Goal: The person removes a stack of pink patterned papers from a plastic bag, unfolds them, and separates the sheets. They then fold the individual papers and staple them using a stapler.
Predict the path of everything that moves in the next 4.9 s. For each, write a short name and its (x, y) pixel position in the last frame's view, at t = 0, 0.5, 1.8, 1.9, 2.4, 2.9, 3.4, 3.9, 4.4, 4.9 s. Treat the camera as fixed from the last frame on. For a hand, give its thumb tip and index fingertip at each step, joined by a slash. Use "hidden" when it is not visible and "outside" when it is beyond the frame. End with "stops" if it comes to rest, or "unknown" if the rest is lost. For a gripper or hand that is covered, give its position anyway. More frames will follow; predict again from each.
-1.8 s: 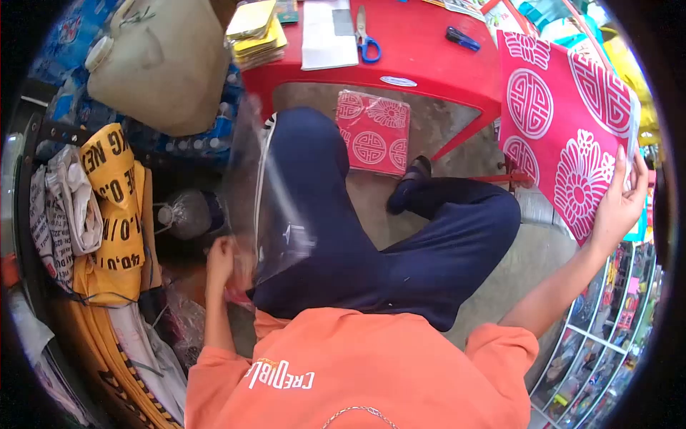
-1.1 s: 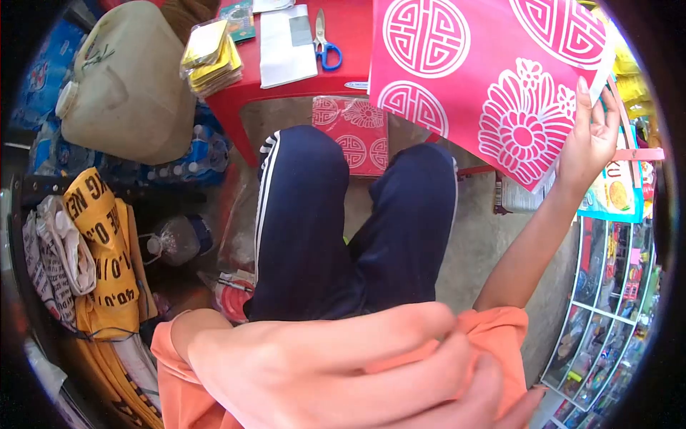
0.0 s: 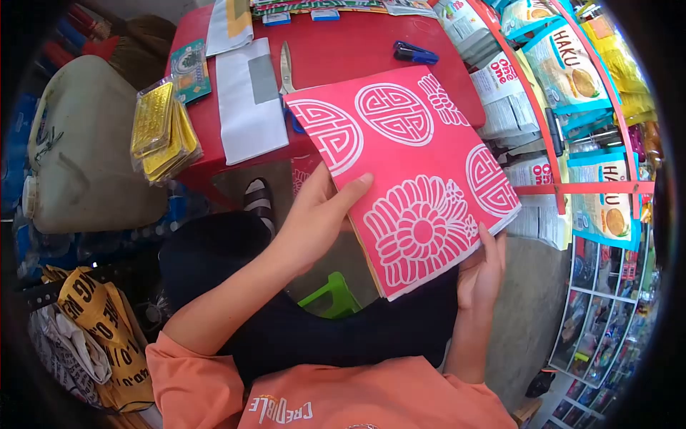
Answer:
stack of folded patterned papers: (405, 172) (402, 185) (355, 283) (361, 291) (371, 281) (403, 143) (372, 141) (362, 155) (364, 156) (369, 152)
blue stapler: (415, 54) (415, 54) (415, 54) (415, 54) (415, 54) (415, 54) (317, 38) (242, 84) (237, 82) (237, 82)
left hand: (372, 174)/(370, 163) (365, 174)/(363, 164) (302, 357)/(274, 305) (296, 378)/(279, 332) (287, 329)/(290, 322) (338, 157)/(346, 163) (333, 145)/(346, 156) (336, 149)/(347, 157) stops
right hand: (489, 224)/(492, 205) (484, 228)/(482, 207) (466, 301)/(463, 268) (474, 275)/(468, 250) (482, 234)/(477, 219) (471, 97)/(482, 82) (323, 47)/(331, 31) (243, 78)/(268, 51) (265, 88)/(284, 72) (300, 82)/(316, 73)

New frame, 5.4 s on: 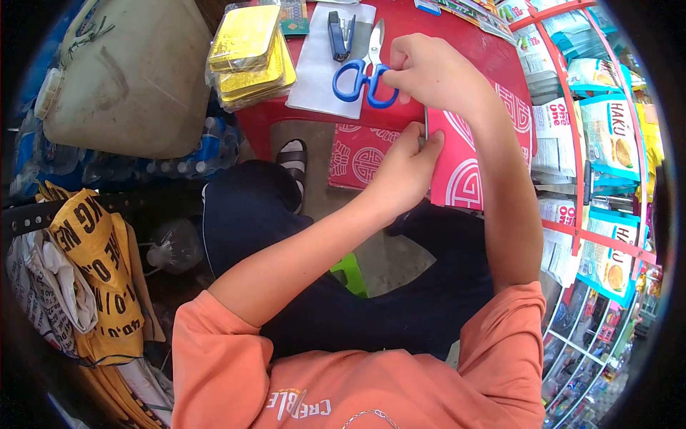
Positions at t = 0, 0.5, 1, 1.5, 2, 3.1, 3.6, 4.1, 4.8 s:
stack of folded patterned papers: (459, 148) (490, 119) (468, 141) (475, 138) (477, 100) (465, 77) stops
blue-handled scissors: (369, 71) (328, 78) stops
left hand: (444, 133)/(445, 141) (439, 138)/(445, 131) (439, 135)/(441, 141) (442, 129)/(439, 132) (434, 64)/(428, 65) (559, 256)/(562, 252) (473, 222)/(482, 208) (454, 197)/(466, 176) (429, 210)/(441, 175)
right hand: (394, 74)/(404, 71) (356, 79)/(363, 72) (444, 84)/(454, 74) (533, 196)/(524, 188) (551, 156)/(545, 144) (538, 113)/(539, 97) (610, 253)/(627, 226) (571, 131)/(576, 104) (559, 124)/(565, 97)

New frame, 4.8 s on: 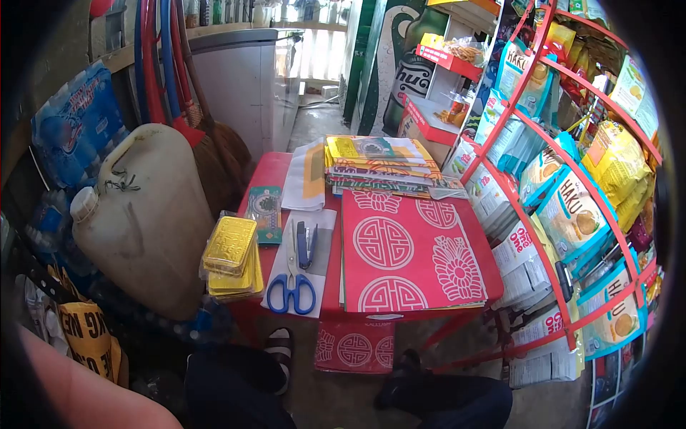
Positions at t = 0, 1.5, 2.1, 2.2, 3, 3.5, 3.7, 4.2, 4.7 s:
stack of folded patterned papers: (409, 249) (409, 249) (415, 260) (416, 268) (416, 298) (405, 281) stops
left hand: (360, 374)/(372, 346) (372, 425)/(410, 370) (425, 357)/(417, 340) (439, 347)/(429, 338) (367, 284)/(371, 286) (362, 292)/(346, 274) (365, 296)/(343, 276) (372, 303)/(346, 277) (377, 307)/(348, 279)
right hand: (460, 271)/(465, 243) (480, 310)/(484, 281) (491, 299)/(488, 291) (493, 314)/(491, 307) (414, 363)/(399, 338) (381, 334)/(364, 311) (422, 311)/(434, 286) (466, 291)/(469, 288) (472, 287)/(470, 283)

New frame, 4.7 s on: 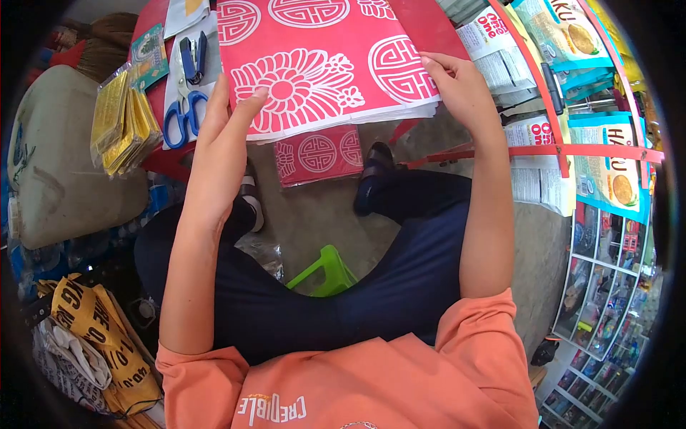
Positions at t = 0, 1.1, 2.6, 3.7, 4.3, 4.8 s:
stack of folded patterned papers: (319, 58) (371, 218) stops
pink patterned paper sheets: hidden (331, 43) hidden (265, 288) (313, 294) (298, 296)
left hand: (264, 91)/(237, 73) (261, 91)/(240, 56) unknown
right hand: (428, 60)/(426, 56) (472, 28)/(453, 14) unknown

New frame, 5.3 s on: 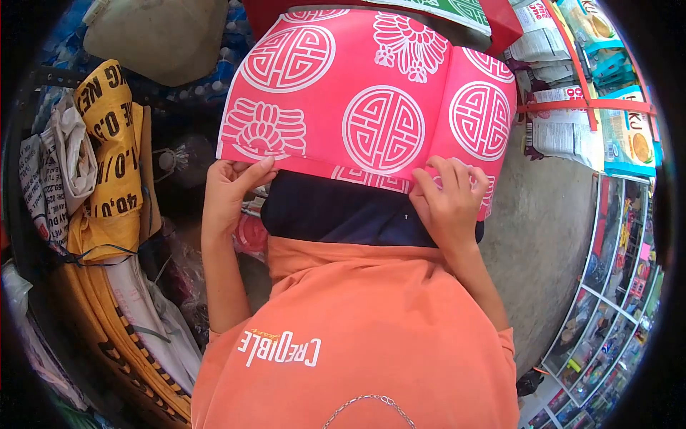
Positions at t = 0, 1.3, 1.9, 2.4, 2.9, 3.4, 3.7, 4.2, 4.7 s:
pink patterned paper sheets: (370, 102) (402, 95) (421, 57) (405, 43) (415, 56) (411, 52) (407, 55) (409, 56) (428, 50)
left hand: (267, 161)/(267, 152) (243, 168)/(237, 150) (240, 173)/(235, 157) (257, 194)/(251, 176) (192, 81)/(181, 57) (360, 22)/outside (360, 25)/(367, 1) (356, 21)/outside outside
right hand: (424, 185)/(422, 173) (594, 68)/(594, 47) unknown

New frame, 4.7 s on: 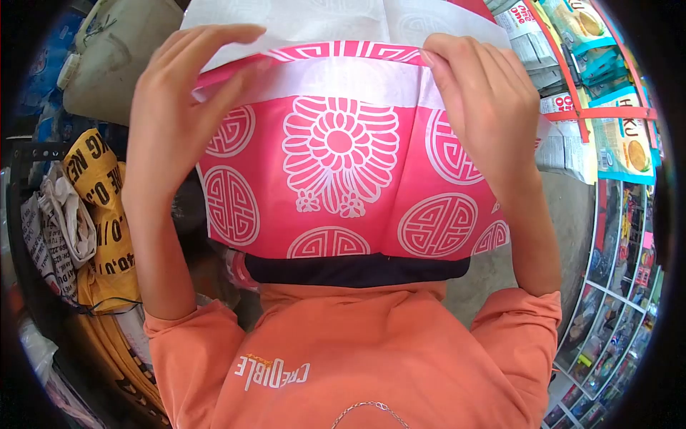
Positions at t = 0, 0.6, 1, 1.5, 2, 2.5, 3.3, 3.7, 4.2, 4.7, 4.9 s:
pink patterned paper sheets: (354, 139) (489, 361) outside outside outside outside (411, 413) (435, 365) (366, 259) (354, 233) (354, 237)
left hand: (241, 68)/(250, 34) (142, 337)/(121, 357) outside outside outside (158, 416)/(141, 408) (36, 192)/(46, 156) (226, 21)/(212, 8) (221, 76)/(225, 47) (261, 73)/(268, 54) (265, 75)/(272, 54)
right hand: (432, 63)/(436, 51) (569, 286)/(587, 343) (511, 423)/(526, 425) (537, 406)/(544, 413) (548, 394)/(546, 402) (533, 365)/(565, 380) (477, 417)/(468, 417) (480, 412)/(475, 410) (560, 271)/(572, 238) (463, 84)/(460, 71) (458, 83)/(459, 60)

